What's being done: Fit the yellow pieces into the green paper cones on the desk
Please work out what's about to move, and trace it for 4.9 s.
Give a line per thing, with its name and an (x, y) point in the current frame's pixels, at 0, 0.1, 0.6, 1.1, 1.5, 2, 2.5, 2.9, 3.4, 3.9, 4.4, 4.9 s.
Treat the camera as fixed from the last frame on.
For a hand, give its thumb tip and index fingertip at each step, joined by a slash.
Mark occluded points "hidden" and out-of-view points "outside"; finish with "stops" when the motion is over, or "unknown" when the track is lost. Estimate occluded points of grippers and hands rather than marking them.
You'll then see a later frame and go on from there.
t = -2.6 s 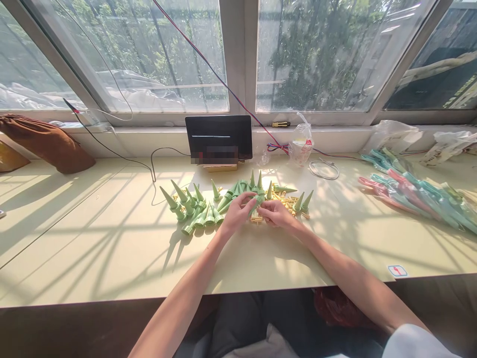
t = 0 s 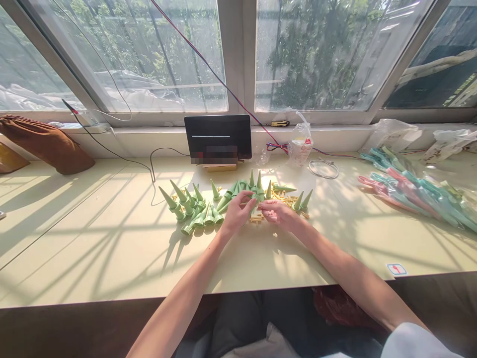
right hand: (259, 205)/(263, 211) (259, 204)/(265, 210) (256, 206)/(258, 209) (257, 209)/(260, 213) (259, 209)/(262, 215) (257, 208)/(264, 216) (257, 208)/(263, 212) (258, 203)/(261, 210) (255, 206)/(256, 205) (256, 208)/(259, 213) (259, 205)/(264, 213) (259, 202)/(264, 211)

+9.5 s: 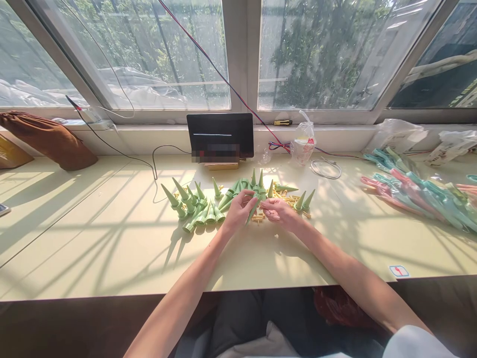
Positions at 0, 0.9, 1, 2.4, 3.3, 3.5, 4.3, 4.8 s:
right hand: (261, 203)/(269, 211) (258, 205)/(261, 207) (259, 206)/(261, 211) (262, 206)/(267, 210) (259, 201)/(261, 207) (259, 202)/(260, 206) (259, 206)/(265, 212) (265, 202)/(269, 209)

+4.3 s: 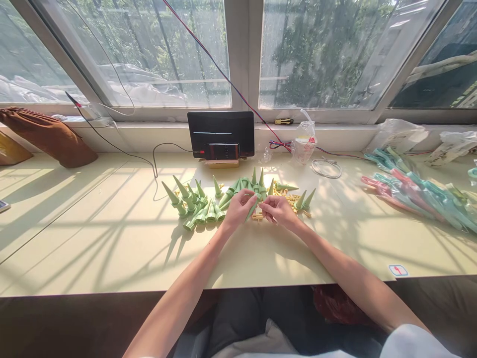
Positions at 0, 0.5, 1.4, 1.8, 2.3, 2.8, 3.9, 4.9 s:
right hand: (259, 204)/(265, 211) (265, 201)/(270, 208) (257, 205)/(261, 209) (259, 207)/(267, 214) (258, 208)/(263, 214) (260, 204)/(269, 212) (259, 199)/(262, 212) (263, 195)/(264, 205)

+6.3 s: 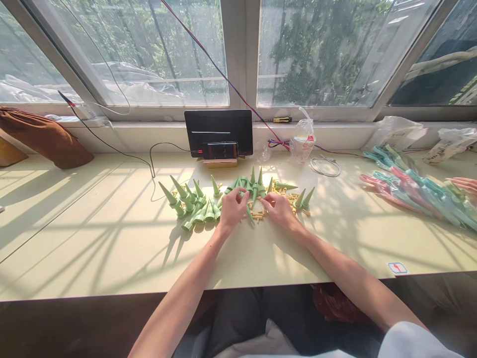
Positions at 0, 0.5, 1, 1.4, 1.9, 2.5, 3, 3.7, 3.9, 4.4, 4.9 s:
left hand: (249, 192)/(249, 196) (255, 194)/(250, 207) (254, 194)/(252, 202) (255, 196)/(254, 204) (255, 197)/(254, 205) (254, 199)/(254, 207) (259, 201)/(257, 203) (252, 198)/(255, 198) (252, 198)/(255, 197) (254, 198)/(255, 199) (255, 195)/(253, 205)
right hand: (262, 200)/(264, 206) (262, 197)/(273, 210) (254, 211)/(250, 213) (253, 215)/(249, 216) (254, 210)/(254, 215) (258, 204)/(255, 208) (259, 199)/(257, 202) (257, 200)/(257, 202) (256, 200)/(254, 200) (257, 200)/(255, 203) (263, 190)/(266, 199)

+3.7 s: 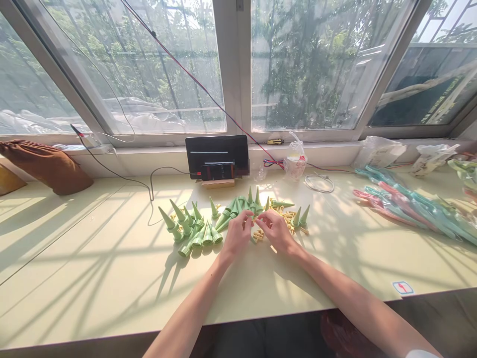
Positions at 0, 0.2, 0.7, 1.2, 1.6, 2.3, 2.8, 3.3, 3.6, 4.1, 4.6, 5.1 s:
left hand: (252, 218)/(255, 217) (252, 218)/(254, 217) (254, 218)/(255, 219) (254, 215)/(253, 225) (257, 218)/(256, 226) (256, 217)/(252, 230) (246, 219)/(246, 217) (247, 221)/(246, 221) (248, 222)/(248, 222) (249, 222)/(250, 224) (251, 225)/(251, 221) (245, 220)/(242, 219)
right hand: (257, 219)/(257, 222) (256, 220)/(254, 219) (257, 220)/(255, 223) (262, 210)/(265, 218) (260, 212)/(263, 220) stops

